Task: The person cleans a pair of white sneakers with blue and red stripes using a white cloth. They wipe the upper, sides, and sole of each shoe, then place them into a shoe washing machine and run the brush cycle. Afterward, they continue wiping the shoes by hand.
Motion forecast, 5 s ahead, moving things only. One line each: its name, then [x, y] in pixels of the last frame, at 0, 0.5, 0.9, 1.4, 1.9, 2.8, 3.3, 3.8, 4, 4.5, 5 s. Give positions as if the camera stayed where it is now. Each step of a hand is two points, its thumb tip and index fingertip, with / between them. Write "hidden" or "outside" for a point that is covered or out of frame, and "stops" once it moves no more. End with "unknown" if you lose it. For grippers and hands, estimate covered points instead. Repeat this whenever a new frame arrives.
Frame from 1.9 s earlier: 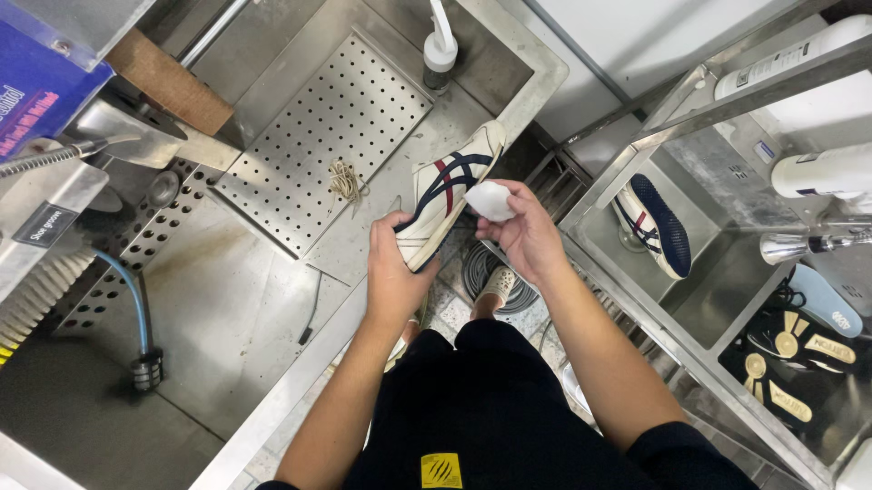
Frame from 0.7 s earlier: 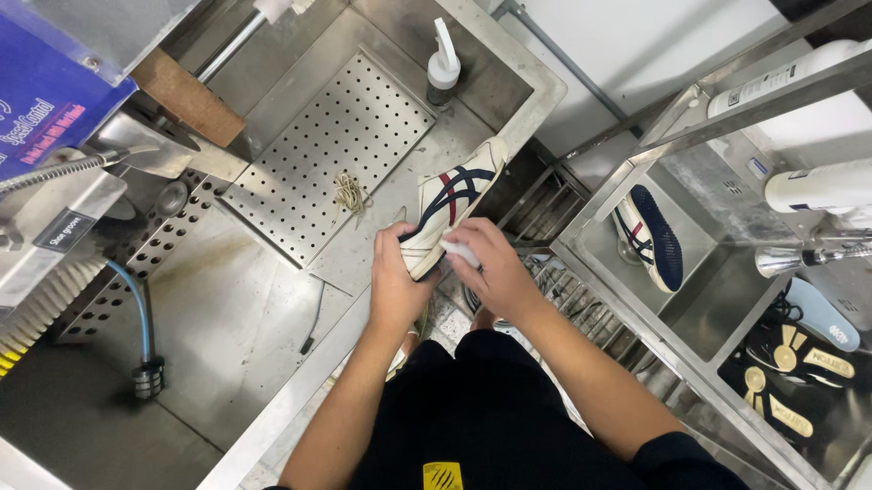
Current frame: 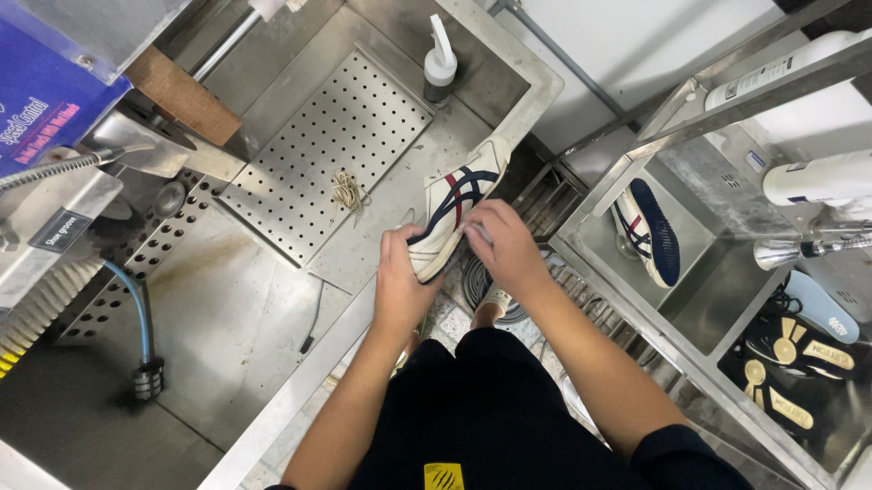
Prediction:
white sneaker with blue and red stripes: [456, 201] [457, 196] [457, 200] [457, 199] [456, 194] [455, 193] [455, 207] [437, 205] [439, 206] [449, 207] [457, 205]
small white cleaning cloth: [473, 227] [459, 226] [469, 222] [458, 226] [438, 244] [417, 262] [499, 213] [478, 226] [467, 228] [475, 228] [466, 258]
left hand: [438, 271]/[418, 229] [436, 263]/[411, 225] [439, 270]/[419, 228] [438, 266]/[414, 227] [437, 263]/[411, 224] [437, 260]/[412, 223] [438, 268]/[414, 227] [430, 274]/[390, 234] [435, 276]/[393, 239] [436, 250]/[417, 234] [440, 247]/[415, 240]
right hand: [467, 231]/[467, 220] [464, 237]/[461, 226] [478, 229]/[468, 221] [472, 233]/[460, 227] [460, 251]/[446, 249] [441, 263]/[432, 265] [512, 203]/[505, 193] [482, 231]/[503, 205] [468, 226]/[471, 208] [466, 225]/[474, 216] [452, 254]/[459, 249]

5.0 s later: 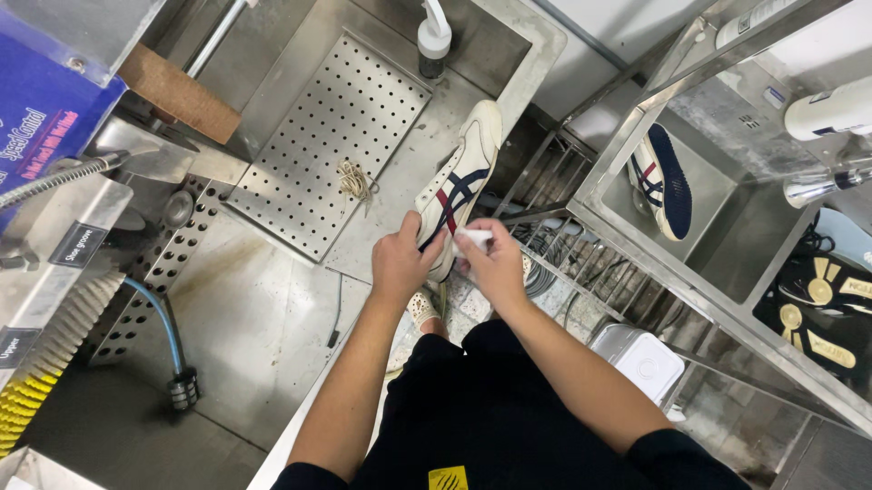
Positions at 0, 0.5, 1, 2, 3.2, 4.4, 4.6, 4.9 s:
white sneaker with blue and red stripes: [458, 188] [456, 187] [456, 188] [420, 198] [626, 152] [675, 202] [685, 209] [732, 194]
small white cleaning cloth: [473, 241] [472, 242] [468, 251] [473, 269] [669, 213] hidden hidden [761, 245]
left hand: [445, 232]/[419, 227] [444, 231]/[417, 225] [444, 234]/[418, 226] [417, 246]/[397, 249] [545, 232]/[539, 210] [524, 240]/[513, 224] [518, 241]/[508, 225] [520, 237]/[512, 218]
right hand: [459, 238]/[465, 232] [456, 243]/[460, 237] [452, 250]/[459, 246] [465, 267]/[465, 253] [639, 226]/[648, 173] [666, 240]/[704, 219] [690, 242]/[713, 242] [745, 223]/[749, 218]

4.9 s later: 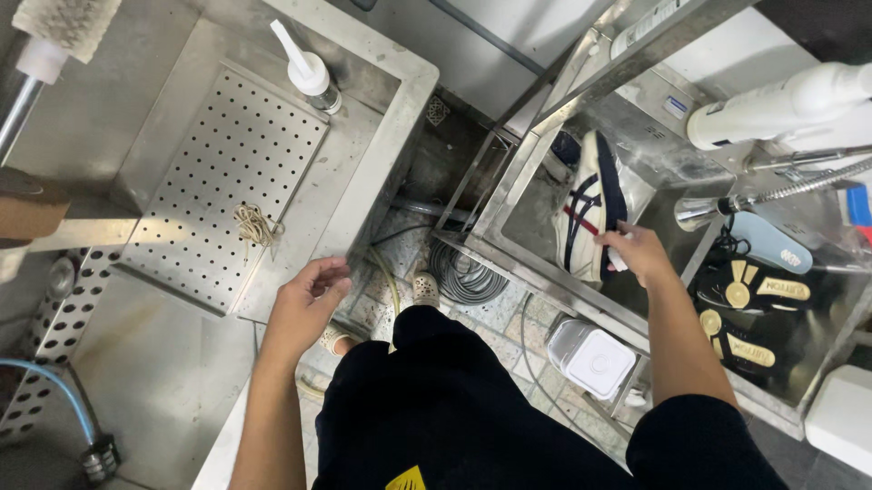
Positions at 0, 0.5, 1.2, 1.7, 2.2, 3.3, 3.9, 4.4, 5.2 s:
white sneaker with blue and red stripes: [593, 207] [497, 207] outside outside outside [59, 422] [44, 462] [7, 371] [183, 197]
small white cleaning cloth: [617, 257] [510, 272] [164, 349] [136, 297] hidden hidden hidden hidden hidden
left hand: [346, 285]/[342, 262] [307, 301]/[312, 288] outside outside outside/[30, 364] [53, 444]/[55, 434] [46, 402]/[38, 373] [46, 407]/[37, 391] [82, 213]/[116, 176]
right hand: [601, 238]/[611, 229] [501, 242]/[488, 232] [55, 388]/[65, 331] [71, 337]/[63, 299] [221, 249]/[186, 203] outside outside [26, 393]/outside [229, 235]/[228, 192]

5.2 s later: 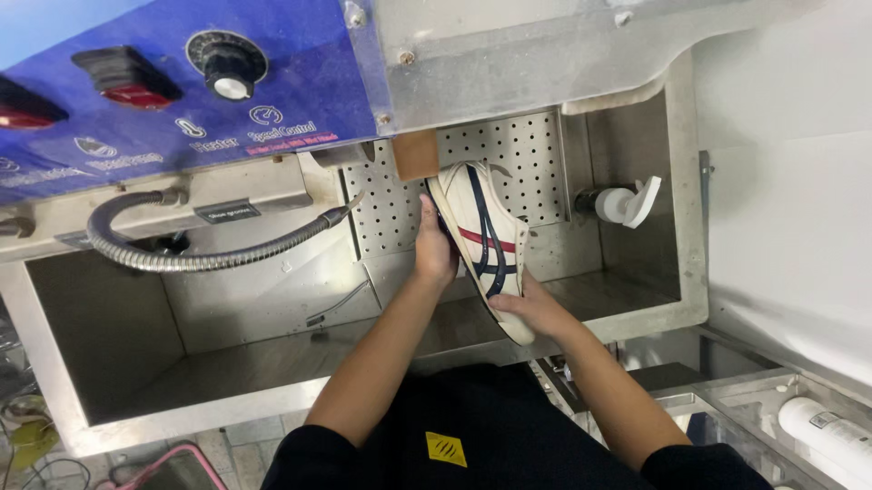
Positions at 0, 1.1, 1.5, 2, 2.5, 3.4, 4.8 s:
white sneaker with blue and red stripes: [484, 245] [470, 198] [462, 189] [462, 196] [463, 202] [494, 229] [659, 387]
left hand: [422, 198]/[454, 187] [418, 149]/[433, 146] [405, 136]/[420, 133] [397, 150]/[412, 140] [414, 157]/[427, 156] [430, 179]/[449, 172] [613, 336]/[628, 286]
right hand: [491, 304]/[500, 258] [455, 223]/[457, 206] [446, 199]/[448, 195] [445, 196]/[444, 191] [454, 228]/[453, 216] [504, 272]/[493, 249] [642, 451]/[655, 407]

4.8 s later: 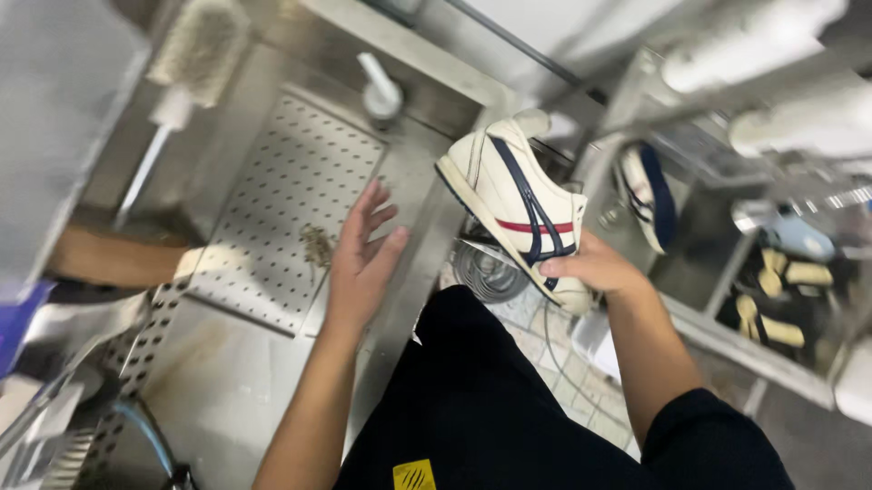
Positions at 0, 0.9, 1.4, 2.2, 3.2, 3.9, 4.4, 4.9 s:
white sneaker with blue and red stripes: [518, 211] [638, 178] [681, 180] [511, 208] [244, 293] [224, 279] [206, 259] [199, 259]
left hand: [404, 234]/[377, 185] [532, 256]/[513, 239] [542, 233]/[528, 214] [332, 265]/[333, 244] [230, 323]/[235, 317] [185, 280]/[206, 267] [158, 263]/[180, 248] [152, 264]/[165, 251]
right hand: [547, 271]/[536, 225] [621, 217]/[657, 182] [688, 203]/[662, 202] [529, 251]/[499, 226] [248, 236]/[243, 229] [201, 234]/[194, 261] [177, 225]/[167, 245] [165, 226]/[154, 247]

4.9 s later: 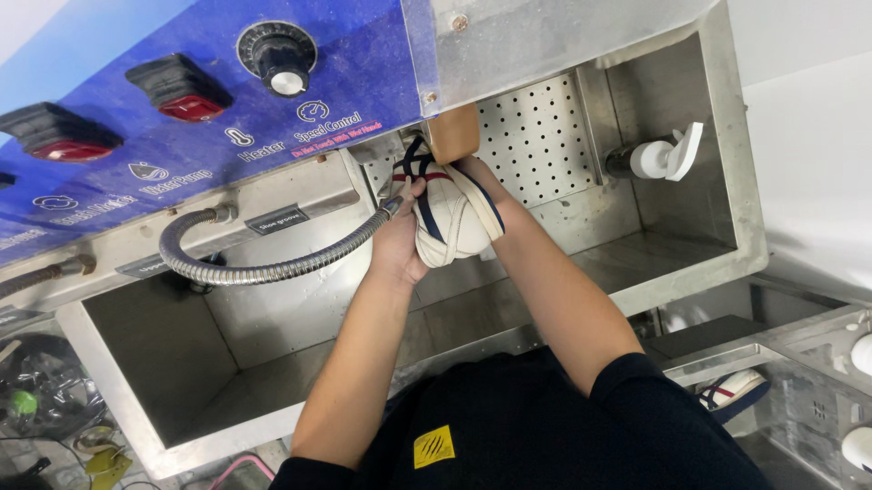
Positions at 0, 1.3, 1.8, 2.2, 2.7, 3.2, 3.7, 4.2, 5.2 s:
white sneaker with blue and red stripes: [447, 204] [449, 226] [446, 225] [447, 228] [445, 227] [443, 207] [441, 209] [444, 235] [485, 286]
left hand: [422, 183]/[432, 177] [429, 223]/[432, 206] [429, 218]/[440, 214] [433, 226]/[441, 218] [427, 223]/[438, 219] [416, 185]/[421, 184] [414, 187]/[421, 185] [421, 222]/[424, 209] [465, 338]/[473, 325]
right hand: [441, 153]/[418, 162] [448, 172]/[430, 180] [449, 176]/[428, 186] [459, 178]/[442, 185] [453, 172]/[432, 181] [440, 167]/[421, 168] [435, 162]/[414, 166] [443, 177]/[418, 182] [527, 301]/[534, 221]

